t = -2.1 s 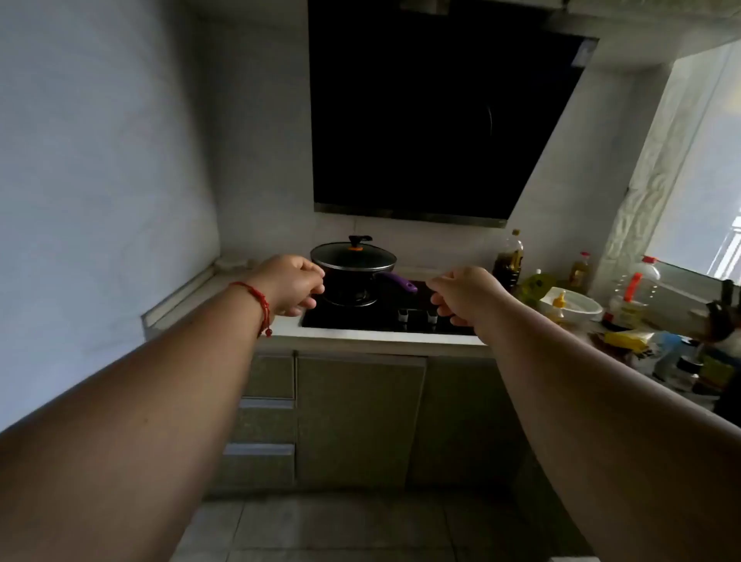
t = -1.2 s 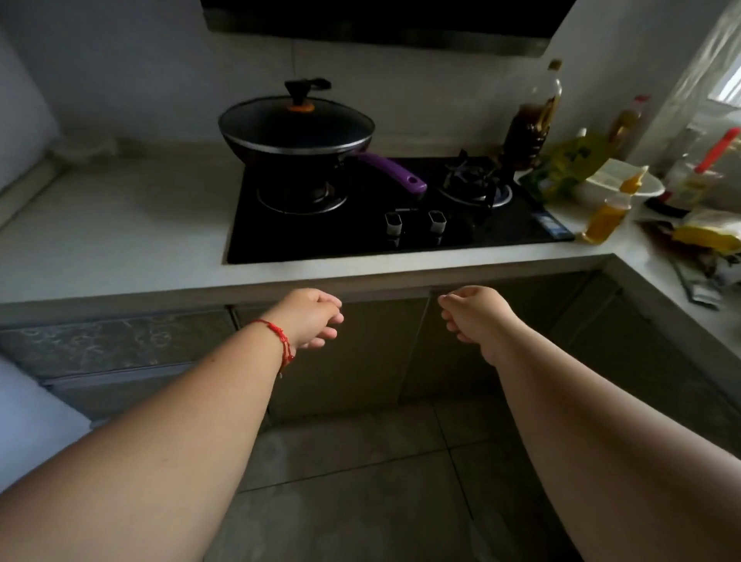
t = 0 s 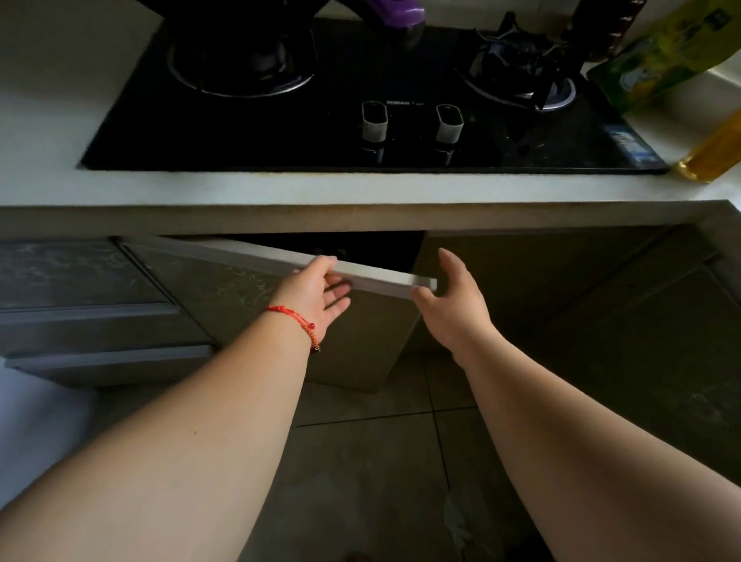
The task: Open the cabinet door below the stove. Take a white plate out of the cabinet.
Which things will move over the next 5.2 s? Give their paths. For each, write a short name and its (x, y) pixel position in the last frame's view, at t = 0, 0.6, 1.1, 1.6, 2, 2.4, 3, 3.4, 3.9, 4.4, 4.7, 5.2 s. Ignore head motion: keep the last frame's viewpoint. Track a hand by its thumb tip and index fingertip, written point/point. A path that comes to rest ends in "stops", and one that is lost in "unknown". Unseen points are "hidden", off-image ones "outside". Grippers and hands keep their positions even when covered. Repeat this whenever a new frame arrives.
olive cabinet door: (330, 336) (230, 396) (157, 427) (136, 438) (96, 353) stops
white plate with dark rim: hidden (316, 321) (316, 321) (316, 321) (316, 321) (316, 321) (316, 321) (317, 322) (308, 340) (281, 373) (211, 398) (37, 365)
left hand: (337, 262)/(337, 266) (210, 419)/(204, 425) (28, 486)/(2, 504) (74, 407)/(10, 373) (215, 348)/(221, 343) (249, 346)/(253, 350) (261, 345)/(263, 345) (258, 359)/(260, 360) (280, 357)/(282, 347) (229, 409)/(239, 378) (120, 469)/(139, 428) outside
right hand: (412, 284)/(441, 247) (190, 516)/(217, 514) outside (259, 413)/(263, 427) (310, 353)/(314, 362) (320, 349)/(318, 352) (330, 335)/(329, 336) (326, 336)/(330, 344) (342, 352)/(341, 343) (339, 383)/(335, 386) (308, 409)/(296, 407) (163, 367)/(155, 370)

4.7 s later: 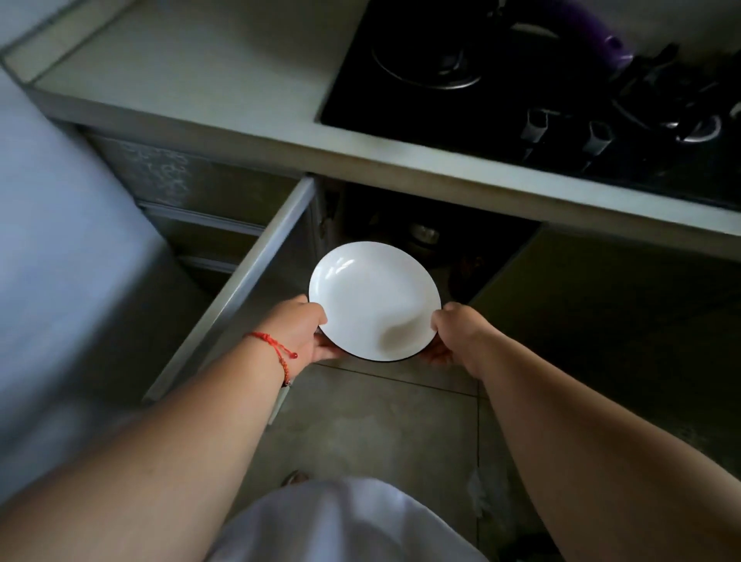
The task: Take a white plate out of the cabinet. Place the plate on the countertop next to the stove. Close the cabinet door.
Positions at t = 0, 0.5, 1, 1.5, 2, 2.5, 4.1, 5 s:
olive cabinet door: (252, 307) (252, 307) (252, 307) (252, 307) (252, 307) (292, 328) (409, 302) (380, 287)
white plate with dark rim: (374, 301) (310, 242) (230, 110) (241, 93) (239, 77) stops
left hand: (325, 324)/(337, 304) (241, 275)/(247, 252) (158, 122)/(166, 110) (179, 105)/(180, 86) (179, 81)/(173, 63) (231, 243)/(237, 254) (453, 228)/(454, 224) (314, 128)/(319, 119)
right hand: (439, 328)/(426, 326) (392, 260)/(377, 263) (279, 146)/(278, 134) (280, 123)/(300, 105) (275, 111)/(310, 100) (298, 202)/(302, 199) (498, 260)/(493, 269) (400, 165)/(394, 183)

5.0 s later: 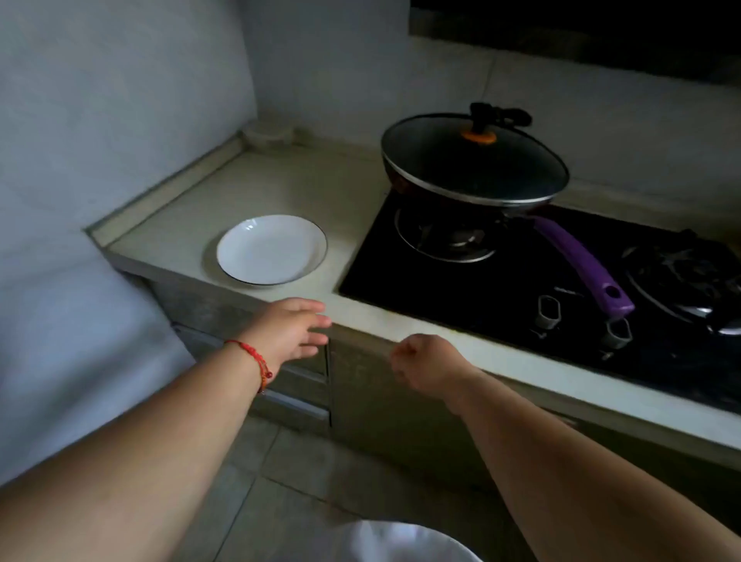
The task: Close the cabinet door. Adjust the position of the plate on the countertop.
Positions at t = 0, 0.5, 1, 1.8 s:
white plate with dark rim: (271, 249) (274, 252) (287, 254) (294, 208)
left hand: (320, 317)/(326, 309) (214, 238)/(219, 247) (222, 230)/(241, 232) (238, 196)/(256, 184)
right hand: (400, 355)/(394, 367) (318, 256)/(322, 249) (318, 250)/(317, 246) (326, 214)/(322, 214)

